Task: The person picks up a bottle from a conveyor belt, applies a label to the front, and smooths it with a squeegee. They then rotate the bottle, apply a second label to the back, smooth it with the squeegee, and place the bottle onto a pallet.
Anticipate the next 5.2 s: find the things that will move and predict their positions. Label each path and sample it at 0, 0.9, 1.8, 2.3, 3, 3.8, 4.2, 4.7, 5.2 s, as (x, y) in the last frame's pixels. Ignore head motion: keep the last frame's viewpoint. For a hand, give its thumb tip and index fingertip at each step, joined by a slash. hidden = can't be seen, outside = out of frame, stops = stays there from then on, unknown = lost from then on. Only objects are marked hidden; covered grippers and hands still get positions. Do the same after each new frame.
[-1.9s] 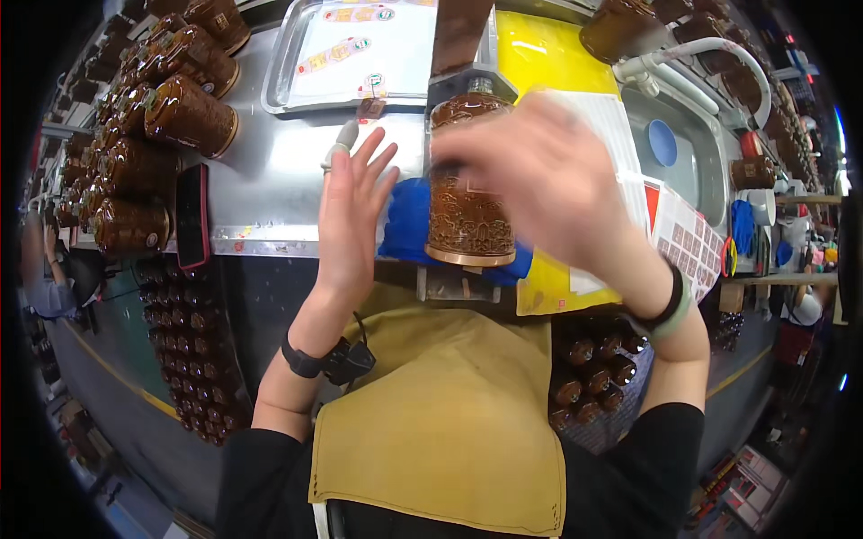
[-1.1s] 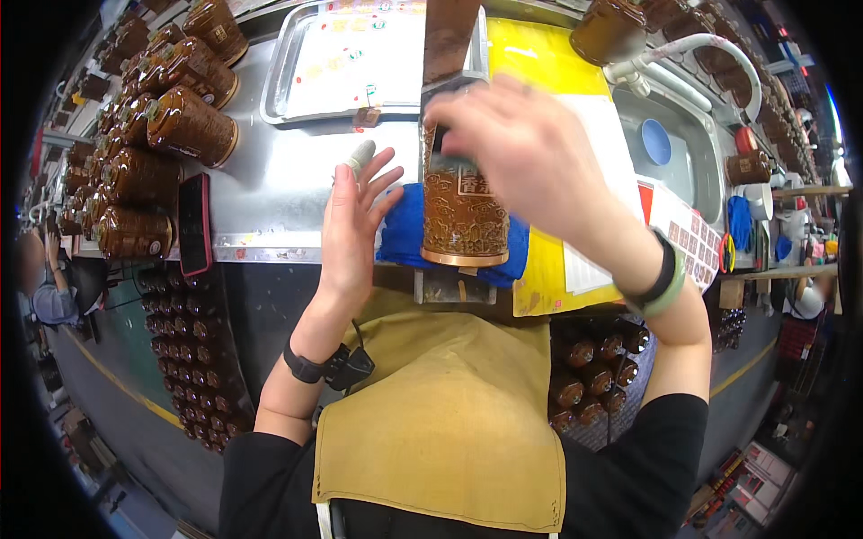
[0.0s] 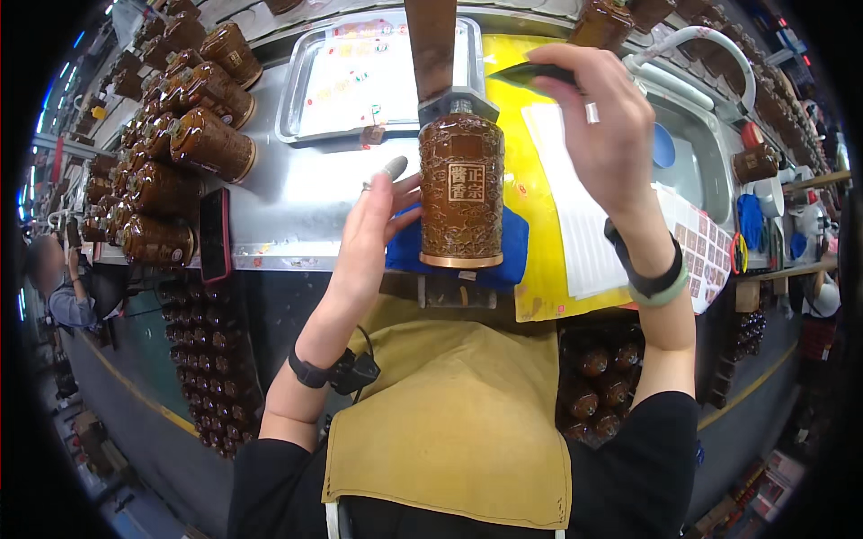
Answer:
brown embossed bottle with gold label: (461, 189) (649, 377) (558, 452) (551, 460) hidden hidden hidden hidden hidden
black and green squeegee: (533, 74) (633, 346) hidden hidden (639, 121) (631, 26) (603, 121) (527, 149) hidden
brown embossed bottle: (600, 27) (600, 27) (600, 27) (600, 27) (600, 27) (582, 42) (496, 224) (477, 185) (469, 198)
left hand: (374, 171)/(406, 163) (528, 351)/(566, 242) (534, 309)/(571, 280) (534, 316)/(554, 276) (352, 158)/(351, 133) (355, 164)/(352, 129) (500, 265)/(482, 154) (478, 166)/(449, 153) (494, 210)/(448, 148)
right hand: (550, 78)/(540, 55) (620, 342)/(642, 323) (565, 460)/(564, 462) (565, 458)/(562, 465) (626, 110)/(634, 79) (610, 11)/(626, 13) (532, 130)/(541, 108) (503, 130)/(491, 118) outside

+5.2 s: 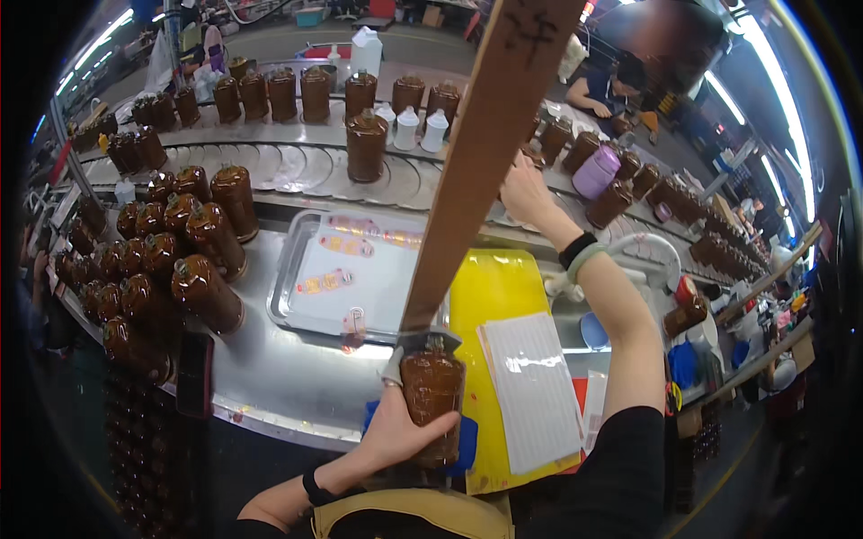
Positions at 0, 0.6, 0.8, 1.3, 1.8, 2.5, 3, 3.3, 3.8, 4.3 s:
brown embossed bottle: (431, 402) (439, 399) (443, 401) (449, 388) (454, 379) (455, 376) (454, 375) (452, 380) (444, 401) (447, 394)
brown embossed bottle: hidden hidden hidden (582, 206) (540, 231) (500, 288) stops
brown embossed bottle: hidden hidden hidden hidden hidden hidden (140, 209) (140, 209) (140, 209) (301, 142)
left hand: (453, 416)/(418, 363) (457, 421)/(399, 356) (462, 421)/(405, 355) (465, 414)/(412, 349) (473, 397)/(424, 359) (474, 396)/(420, 349) (471, 397)/(422, 363) (477, 415)/(430, 350) (462, 418)/(409, 350) (462, 419)/(411, 353)
right hand: (509, 182)/(493, 147) (542, 162)/(537, 149) (560, 168)/(556, 153) (577, 172)/(579, 167) (551, 177)/(544, 173) (545, 252)/(543, 248) (521, 167)/(519, 166) (458, 161)/(462, 163) (496, 153)/(503, 149) (349, 149)/(352, 104)

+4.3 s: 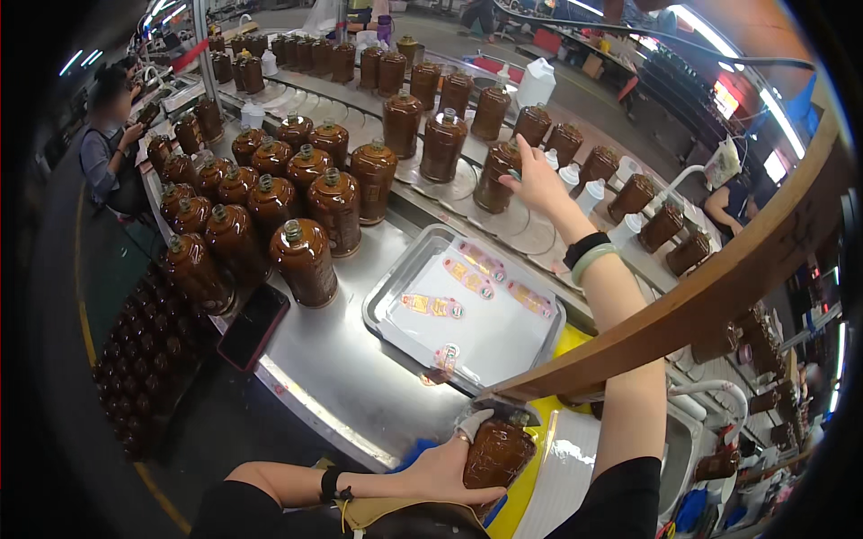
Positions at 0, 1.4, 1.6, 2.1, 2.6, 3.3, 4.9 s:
black and green squeegee: hidden hidden hidden hidden (546, 472) hidden (512, 487)
brown embossed bottle: (498, 177) hidden hidden (604, 343) stops
left hand: (500, 489)/(483, 409) (503, 476)/(499, 411) (508, 472)/(483, 403) (518, 469)/(492, 414) (514, 459)/(484, 401) outside/(148, 478) (451, 317)/(458, 287)
right hand: (502, 181)/(518, 136) (627, 333)/(639, 289) (617, 328)/(623, 291) (648, 299)/(656, 288) (533, 462)/(549, 434) (510, 470)/(538, 441) (501, 473)/(537, 444)

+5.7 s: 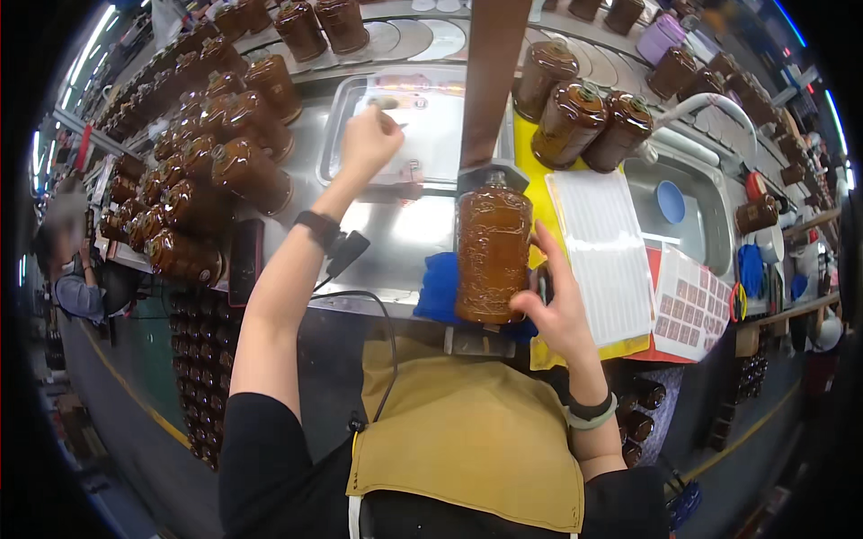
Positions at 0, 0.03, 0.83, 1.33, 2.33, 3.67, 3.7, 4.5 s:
black and green squeegee: (543, 283) (542, 289) (535, 280) (583, 287) (551, 205) (555, 262) stops
decal label with gold characters: hidden hidden (426, 143) (518, 241) (503, 245) stops
left hand: (394, 128)/(392, 111) (392, 126)/(388, 110) (417, 153)/(396, 113) (506, 319)/(534, 284) (509, 271)/(478, 214) (488, 254)/(472, 211) (487, 253)/(471, 211) (494, 260)/(470, 212)
right hand: (502, 300)/(542, 228) (498, 313)/(540, 230) (506, 318)/(521, 249) (559, 264)/(556, 253) (501, 198)/(517, 193) (512, 257)/(538, 207) (512, 257)/(538, 208) (529, 248)/(543, 205)

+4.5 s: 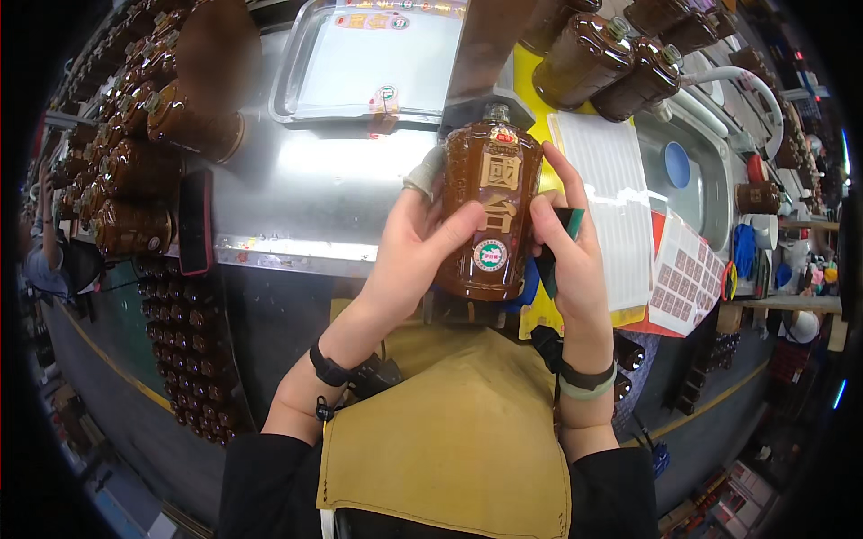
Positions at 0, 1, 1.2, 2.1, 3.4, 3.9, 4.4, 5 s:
black and green squeegee: (566, 226) (559, 226) (567, 224) hidden (567, 230) (575, 220) (575, 225) (571, 180)
decal label with gold characters: (496, 198) (498, 198) (497, 198) (498, 199) (475, 190) (483, 197) (482, 186) (478, 190)
left hand: (488, 217)/(457, 152) (494, 224)/(459, 148) (476, 199)/(456, 149) (482, 202)/(456, 150) (511, 225)/(460, 152) (483, 320)/(497, 231) (475, 302)/(497, 246) (471, 298)/(486, 233)
right hand: (531, 203)/(547, 151) (507, 214)/(544, 151) (522, 206)/(547, 151) (521, 211)/(549, 151) (572, 233)/(582, 205) (580, 223)/(597, 191) (579, 231)/(588, 205) (582, 186)/(588, 152)

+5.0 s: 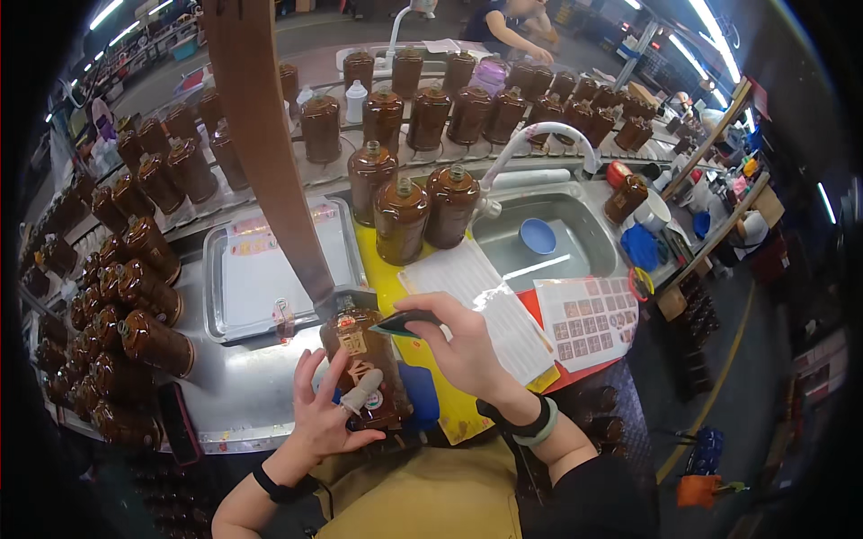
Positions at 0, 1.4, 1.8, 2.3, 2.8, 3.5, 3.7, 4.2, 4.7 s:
black and green squeegee: (403, 325) (367, 424) (407, 260) (396, 308) (407, 317) (365, 332) (364, 341) (380, 323) (406, 305)
decal label with gold characters: (357, 357) (363, 364) (374, 359) (372, 362) (370, 362) (367, 367) (364, 374) (368, 365) (374, 362)
left hand: (389, 432)/(375, 384) (267, 394)/(315, 354) (327, 354)/(322, 326) (353, 327)/(342, 306) (343, 347)/(343, 308) (332, 335)/(331, 310) (324, 349)/(324, 316) (371, 361)/(328, 315) (358, 342)/(332, 312)
right hand: (415, 324)/(404, 301) (378, 450)/(354, 451) (413, 244)/(401, 224) (361, 313)/(381, 301) (384, 324)/(376, 313) (358, 338)/(342, 317) (364, 348)/(344, 333) (368, 334)/(358, 317) (371, 307)/(371, 290)

